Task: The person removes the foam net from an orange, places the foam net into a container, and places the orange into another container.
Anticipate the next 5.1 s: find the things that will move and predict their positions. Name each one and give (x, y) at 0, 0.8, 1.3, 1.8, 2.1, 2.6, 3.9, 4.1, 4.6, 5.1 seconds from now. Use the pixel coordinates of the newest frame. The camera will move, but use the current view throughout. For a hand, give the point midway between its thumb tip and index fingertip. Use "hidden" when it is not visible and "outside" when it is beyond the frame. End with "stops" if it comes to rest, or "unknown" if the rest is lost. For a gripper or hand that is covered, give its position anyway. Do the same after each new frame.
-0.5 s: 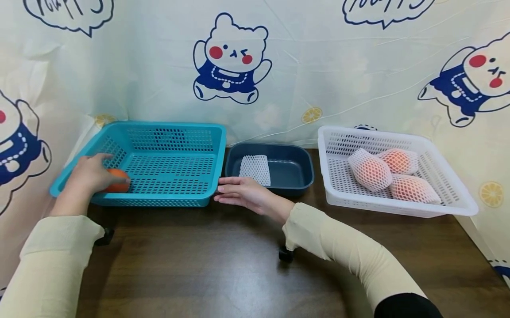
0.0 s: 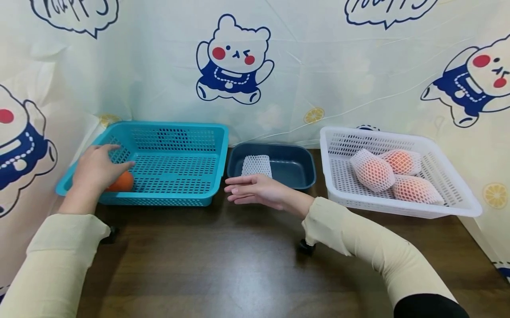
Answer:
left hand: (117, 155) (155, 154) (179, 154) (208, 157) (228, 165) (254, 174) (301, 191) (308, 191) (317, 186) (321, 181)
right hand: (222, 187) (251, 181) (269, 174) (287, 167) (299, 161) (316, 160) (367, 148) (371, 149) (373, 151) (369, 155)

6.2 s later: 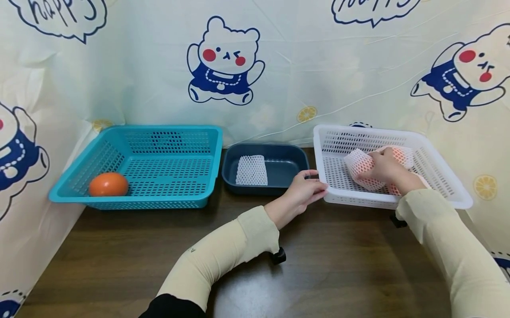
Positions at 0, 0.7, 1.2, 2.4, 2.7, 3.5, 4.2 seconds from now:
orange: (367, 170) (364, 170) (360, 168) (351, 164) (347, 163) (332, 160) (303, 180)
white foam net: (363, 169) (359, 168) (356, 167) (347, 163) (343, 161) (328, 158) (300, 177)
left hand: (317, 178) (317, 178) (317, 179) (315, 178) (313, 178) (296, 176) (279, 187)
right hand: (356, 166) (354, 168) (352, 167) (342, 164) (338, 162) (319, 159) (291, 179)

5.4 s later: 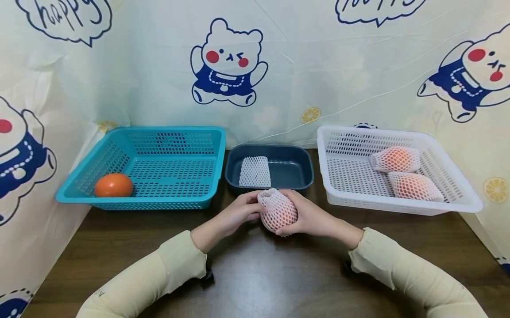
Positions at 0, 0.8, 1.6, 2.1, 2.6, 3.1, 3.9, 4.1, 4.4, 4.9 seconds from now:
orange: (280, 215) (285, 220) (286, 223) (283, 228) (276, 226) (274, 228) stops
white foam net: (277, 211) (285, 216) (286, 220) (283, 223) (276, 219) (274, 222) (273, 219) (273, 219) (273, 220) (270, 214)
left hand: (261, 200) (269, 205) (270, 206) (266, 204) (267, 205) (263, 211) (267, 213) (267, 214) (265, 214) (263, 206)
right hand: (268, 211) (274, 209) (276, 207) (276, 213) (276, 218) (273, 215) (273, 220) (275, 219) (272, 214) (270, 215)

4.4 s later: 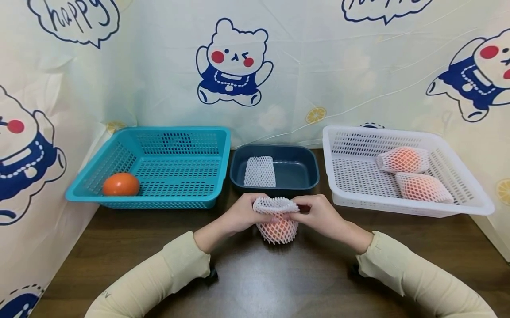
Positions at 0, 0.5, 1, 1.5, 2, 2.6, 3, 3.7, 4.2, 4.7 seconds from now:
orange: (278, 226) (276, 227) (274, 227) (274, 227) (271, 227) stops
white foam net: (277, 220) (275, 215) (276, 209) (281, 200) (284, 196) (283, 177) (281, 160) (279, 162) (278, 168) (278, 169)
left hand: (269, 214) (268, 206) (268, 202) (273, 210) (273, 214) (273, 225) stops
right hand: (276, 214) (275, 215) (275, 216) (280, 208) (282, 204) (279, 185) (276, 167) (282, 158) (277, 170) (276, 172)

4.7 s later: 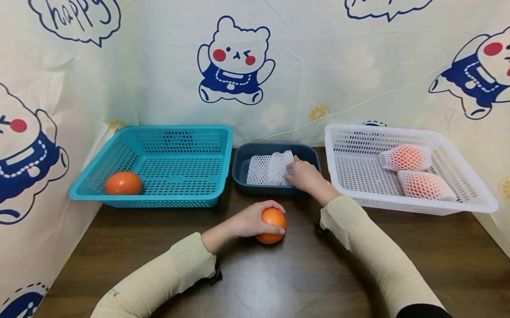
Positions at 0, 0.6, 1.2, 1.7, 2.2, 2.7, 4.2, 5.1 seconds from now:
orange: (270, 226) (270, 226) (268, 224) (260, 215) (246, 205) (235, 195) (206, 175) (191, 166)
left hand: (276, 222) (276, 222) (275, 218) (267, 209) (253, 197) (241, 184) (208, 161) (193, 153)
right hand: (278, 171) (278, 170) (276, 167) (271, 167) (261, 174) (241, 177) (217, 179) (218, 178)

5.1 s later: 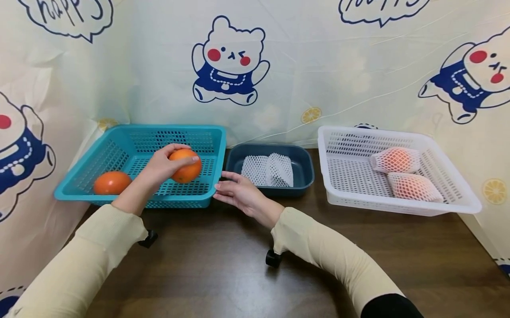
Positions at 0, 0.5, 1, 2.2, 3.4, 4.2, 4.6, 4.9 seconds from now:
orange: (184, 166) (170, 161) (159, 158) (137, 158) (132, 162) stops
left hand: (186, 152) (171, 146) (158, 145) (134, 146) (130, 157) (132, 158) (126, 155) (128, 155)

